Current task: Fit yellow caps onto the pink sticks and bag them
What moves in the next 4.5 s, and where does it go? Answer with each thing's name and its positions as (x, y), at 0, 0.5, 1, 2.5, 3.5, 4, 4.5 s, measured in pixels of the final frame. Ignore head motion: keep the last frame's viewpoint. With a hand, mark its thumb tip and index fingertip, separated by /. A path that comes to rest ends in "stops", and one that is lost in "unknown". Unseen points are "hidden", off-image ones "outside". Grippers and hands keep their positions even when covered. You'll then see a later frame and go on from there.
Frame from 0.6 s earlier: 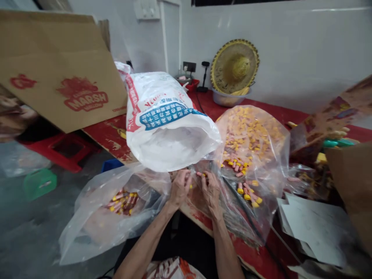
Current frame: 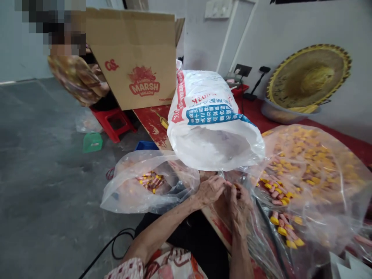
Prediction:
pink stick with yellow cap: (231, 185) (217, 193) hidden hidden hidden hidden hidden
pink stick with yellow cap: hidden hidden hidden hidden (227, 182) (220, 178) (220, 177)
left hand: (221, 187)/(225, 186) (222, 183)/(220, 182) (227, 185)/(229, 186) (222, 184)/(220, 185) (214, 177)/(216, 178) (178, 157)/(174, 161) (190, 132)/(191, 129)
right hand: (235, 186)/(231, 184) (233, 186)/(229, 184) (236, 186)/(232, 184) (231, 186)/(227, 185) (228, 181)/(224, 179) (221, 178)/(217, 176) (222, 179)/(217, 174)

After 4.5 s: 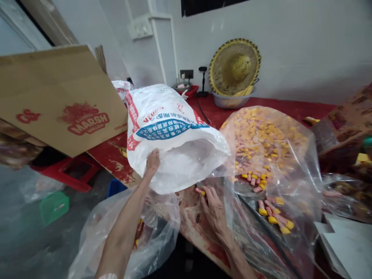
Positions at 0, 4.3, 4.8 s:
left hand: (157, 153)/(157, 149) (202, 194)/(201, 188) (205, 192)/(205, 193)
right hand: (202, 193)/(197, 189) (199, 191)/(200, 183) (215, 180)/(206, 180)

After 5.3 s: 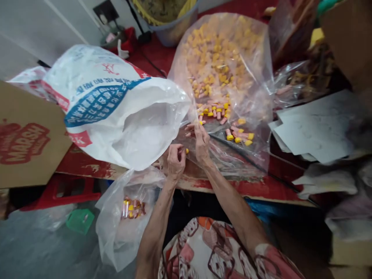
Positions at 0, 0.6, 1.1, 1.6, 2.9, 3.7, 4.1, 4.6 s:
pink stick with yellow cap: (185, 151) (185, 150) (188, 148) hidden (176, 148) (178, 154) hidden hidden
pink stick with yellow cap: hidden hidden (200, 121) (185, 137) (183, 142) stops
left hand: (183, 149)/(184, 148) (184, 143)/(179, 139) (187, 139)/(184, 138) (182, 142)/(181, 141) (173, 140)/(169, 136) (176, 147)/(176, 145) (167, 138)/(166, 138) (157, 119)/(157, 115)
right hand: (196, 123)/(186, 128) (214, 118)/(209, 107) (201, 124)/(196, 117) (184, 138)/(181, 139) (184, 140)/(182, 141) stops

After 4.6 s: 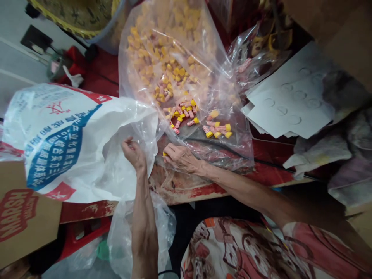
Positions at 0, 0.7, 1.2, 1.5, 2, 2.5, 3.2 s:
pink stick with yellow cap: hidden (137, 177) (154, 182) (156, 186) (160, 184) (159, 185) hidden
pink stick with yellow cap: (164, 154) (166, 151) (168, 154) (166, 154) (162, 157) (160, 162) (159, 162)
left hand: (132, 141)/(131, 137) (133, 158)/(126, 157) (148, 159)/(147, 159) (154, 162)/(153, 164) (154, 163)/(154, 162) (154, 163)/(153, 164) (158, 156)/(155, 160)
right hand: (163, 155)/(165, 156) (166, 150)/(167, 151) (165, 144)/(169, 151) (164, 148)/(168, 153) (164, 149)/(167, 154) (162, 153)/(167, 158) (175, 131)/(170, 128)

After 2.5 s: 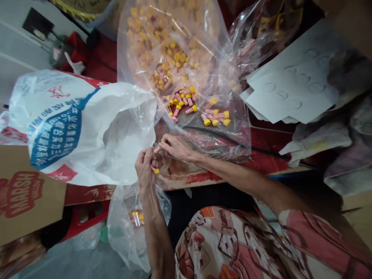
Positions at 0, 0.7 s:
right hand: (159, 140)/(164, 145) (173, 119)/(169, 117)

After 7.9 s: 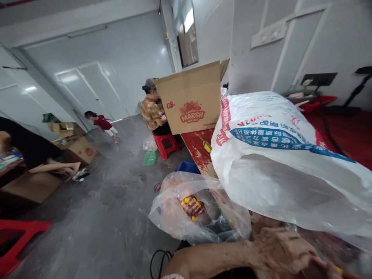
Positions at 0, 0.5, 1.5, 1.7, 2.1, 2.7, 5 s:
left hand: (316, 260)/(335, 269) (308, 249)/(315, 251) (294, 240)/(296, 238) (309, 260)/(307, 255) (313, 262)/(312, 260) (301, 252)/(300, 252) unknown

